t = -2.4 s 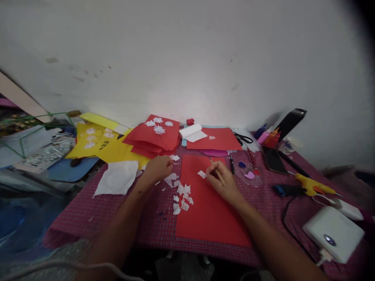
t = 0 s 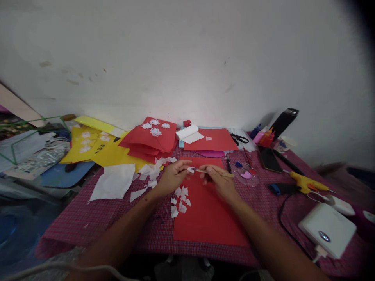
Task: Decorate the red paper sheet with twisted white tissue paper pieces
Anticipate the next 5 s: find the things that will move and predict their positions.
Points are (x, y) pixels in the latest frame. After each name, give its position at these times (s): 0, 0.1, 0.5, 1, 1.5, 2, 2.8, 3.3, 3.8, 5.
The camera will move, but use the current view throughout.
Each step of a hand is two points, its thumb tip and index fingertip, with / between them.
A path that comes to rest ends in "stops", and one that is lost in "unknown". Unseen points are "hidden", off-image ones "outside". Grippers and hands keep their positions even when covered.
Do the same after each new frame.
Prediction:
wooden pencil: (214, 173) (215, 173) (214, 171) (214, 169) (214, 169) (214, 167) (221, 165) (217, 167) (215, 166) (213, 170)
small white tissue piece: (191, 169) (191, 170) (192, 172) (195, 176) (196, 177) (195, 176) hidden hidden hidden hidden
small white tissue piece: hidden hidden hidden hidden hidden hidden (174, 185) (174, 184) (176, 175) (190, 170)
left hand: (190, 171)/(193, 164) (191, 171)/(192, 165) (191, 174)/(195, 168) (195, 177)/(199, 171) (196, 180)/(203, 173) (196, 179)/(199, 169) (180, 169)/(183, 172) (172, 186)/(178, 185) (175, 177)/(174, 179) (189, 172)/(189, 166)
right hand: (209, 168)/(200, 169) (209, 167)/(201, 169) (208, 166)/(201, 171) (207, 169)/(203, 169) (206, 169)/(204, 176) (210, 167)/(207, 169) (217, 163)/(214, 166) (213, 164)/(211, 169) (212, 166)/(209, 167) (207, 171)/(204, 170)

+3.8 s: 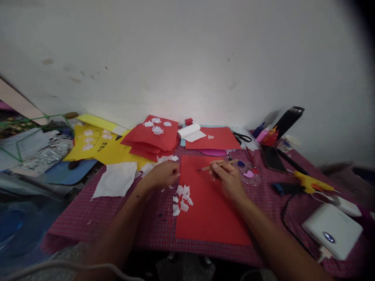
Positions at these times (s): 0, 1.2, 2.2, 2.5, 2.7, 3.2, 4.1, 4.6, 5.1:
small white tissue piece: (178, 174) (192, 169) (192, 170) (193, 171) (193, 171) (195, 172) (197, 176) stops
left hand: (176, 175)/(175, 177) (191, 171)/(191, 165) (192, 171)/(192, 165) (193, 172)/(193, 166) (194, 174)/(195, 168) (194, 175)/(198, 168) (196, 179)/(201, 171) stops
right hand: (214, 165)/(211, 166) (209, 170)/(206, 169) (211, 167)/(207, 168) (211, 167)/(208, 169) (209, 169)/(207, 171) (209, 167)/(207, 169) (208, 170)/(207, 168) (213, 166)/(211, 172) (211, 166)/(210, 174)

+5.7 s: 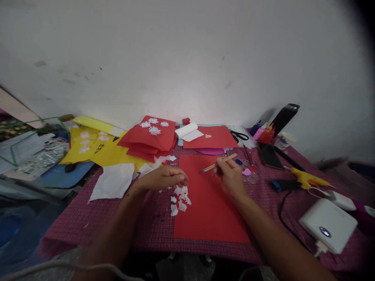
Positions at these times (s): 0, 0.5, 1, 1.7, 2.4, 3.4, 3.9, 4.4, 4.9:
wooden pencil: (219, 164) (214, 166) (212, 167) (212, 168) (213, 168) (212, 168) (211, 168) (212, 168) (214, 167)
small white tissue piece: (172, 158) (172, 158) (172, 158) (172, 158) (172, 158) (172, 158) (172, 158) (172, 158) (180, 158)
torn white tissue strip: hidden hidden hidden hidden hidden (138, 194) (132, 192) (129, 194) (129, 194)
left hand: (184, 180)/(187, 185) (170, 177)/(172, 177) unknown
right hand: (219, 159)/(217, 165) (214, 161)/(213, 168) (212, 162)/(212, 171) (211, 163)/(211, 170) (211, 164)/(211, 171) (210, 164)/(211, 173) (210, 165)/(210, 173) (210, 164)/(211, 172) (214, 162)/(213, 170)

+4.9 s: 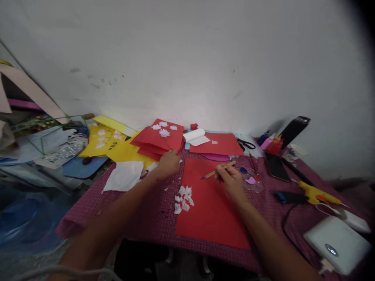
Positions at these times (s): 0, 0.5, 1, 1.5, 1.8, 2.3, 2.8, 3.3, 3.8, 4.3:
wooden pencil: (219, 171) (219, 168) (222, 172) (217, 176) (218, 176) (217, 177) (216, 177) (226, 171) (221, 174) (226, 172)
small white tissue piece: (187, 160) (196, 159) (201, 172) (202, 176) (204, 174) (202, 175) stops
left hand: (179, 162)/(180, 162) (194, 159)/(193, 161) (201, 171)/(201, 171) (203, 176)/(201, 178) (203, 175)/(202, 178) (203, 176)/(199, 179) (203, 175)/(200, 177) (201, 172)/(199, 173) (201, 173)/(203, 174) (199, 174)/(202, 170)
right hand: (218, 167)/(217, 174) (220, 166)/(217, 166) (220, 163)/(215, 170) (205, 174)/(207, 178) (208, 172)/(209, 176) (206, 173)/(208, 176) (205, 174)/(208, 179) (220, 165)/(217, 169) (214, 169)/(213, 171) (218, 167)/(217, 169)

